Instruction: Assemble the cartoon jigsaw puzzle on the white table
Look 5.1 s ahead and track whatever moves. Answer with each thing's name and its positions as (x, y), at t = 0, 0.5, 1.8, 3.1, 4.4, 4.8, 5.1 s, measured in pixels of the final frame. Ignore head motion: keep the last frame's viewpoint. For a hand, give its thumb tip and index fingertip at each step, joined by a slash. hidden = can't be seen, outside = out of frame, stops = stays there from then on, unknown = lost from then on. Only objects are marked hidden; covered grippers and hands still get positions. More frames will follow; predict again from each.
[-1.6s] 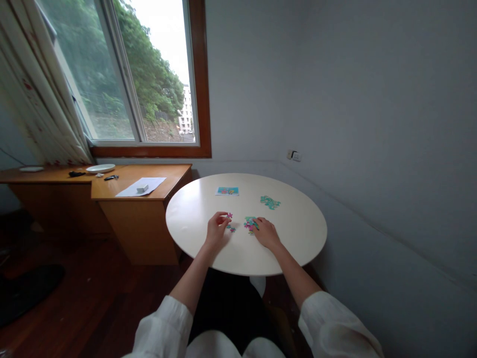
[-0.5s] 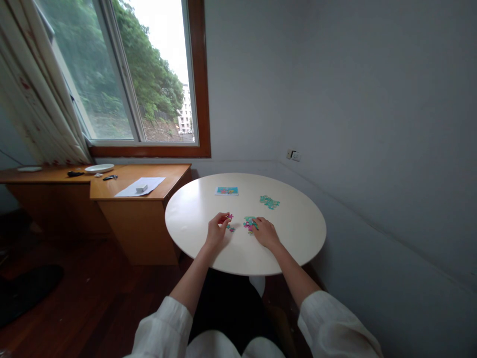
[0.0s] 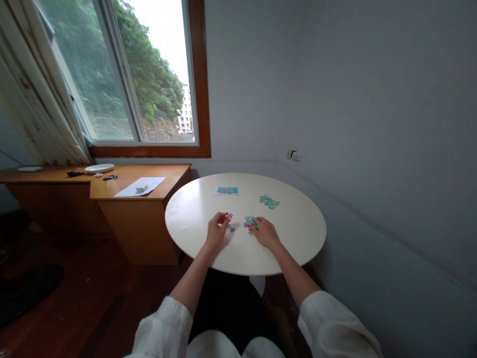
pink jigsaw piece: (230, 216) (223, 215) (222, 218) (234, 226) stops
left hand: (231, 219)/(229, 216) (222, 214)/(223, 219) (222, 214)/(223, 219) (238, 227)/(236, 224) stops

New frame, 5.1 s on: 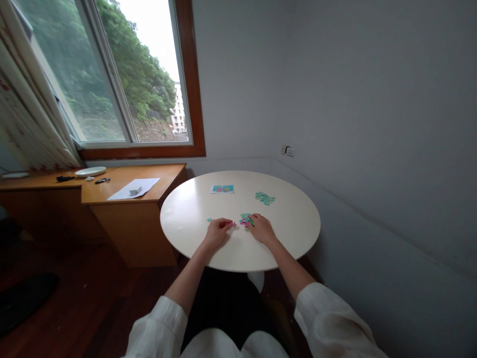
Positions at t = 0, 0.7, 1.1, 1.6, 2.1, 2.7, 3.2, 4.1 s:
pink jigsaw piece: (232, 225) (240, 224) stops
left hand: (232, 226)/(233, 223) (237, 224)/(241, 224) stops

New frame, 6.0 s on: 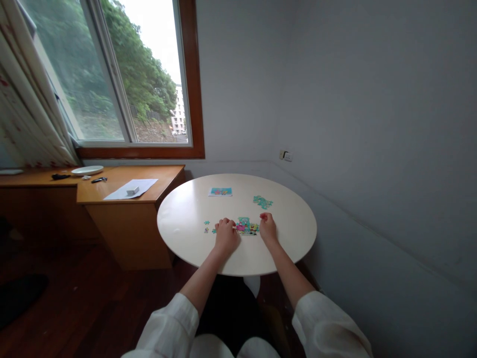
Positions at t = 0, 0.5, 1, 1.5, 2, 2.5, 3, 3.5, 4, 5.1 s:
teal and purple jigsaw piece: hidden (224, 228) (224, 228) (224, 228) (224, 229) (223, 230) (223, 230) (222, 230) (221, 228) (213, 219)
left hand: (231, 230)/(236, 227) (213, 223)/(219, 222) (195, 220)/(199, 219) (214, 228)/(216, 219) (227, 232)/(231, 232) (223, 232)/(228, 231) (224, 232)/(228, 231) (225, 233)/(228, 231) (227, 234)/(226, 232) (213, 217)/(212, 217)

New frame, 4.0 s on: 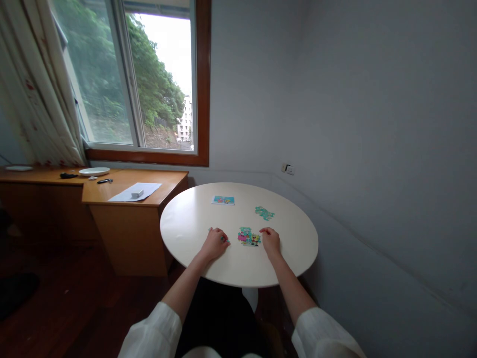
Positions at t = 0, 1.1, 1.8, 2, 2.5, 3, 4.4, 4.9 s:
teal and purple jigsaw piece: (223, 237) (215, 227) (213, 226) (214, 226) (215, 227) (216, 228) (233, 233) (235, 237)
left hand: (229, 243)/(228, 241) (216, 225)/(215, 224) (214, 224)/(209, 225) (215, 225)/(213, 224) (216, 226)/(214, 226) (217, 227)/(215, 226) (232, 234)/(233, 233) (233, 235)/(234, 236)
right hand: (265, 234)/(260, 233) (265, 234)/(260, 233) (265, 234)/(260, 233) (265, 234)/(260, 233) (265, 234)/(260, 233) (265, 234)/(260, 233) (246, 238)/(243, 234) (246, 237)/(243, 233)

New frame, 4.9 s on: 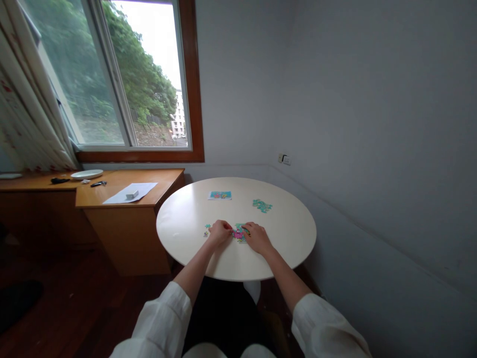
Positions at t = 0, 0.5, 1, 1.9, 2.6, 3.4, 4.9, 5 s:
left hand: (231, 230)/(231, 231) (231, 233)/(231, 232) (231, 234)/(231, 231) (232, 235)/(231, 231) (232, 232)/(226, 228) (217, 226)/(214, 226) (218, 235)/(218, 234) (218, 235)/(218, 235)

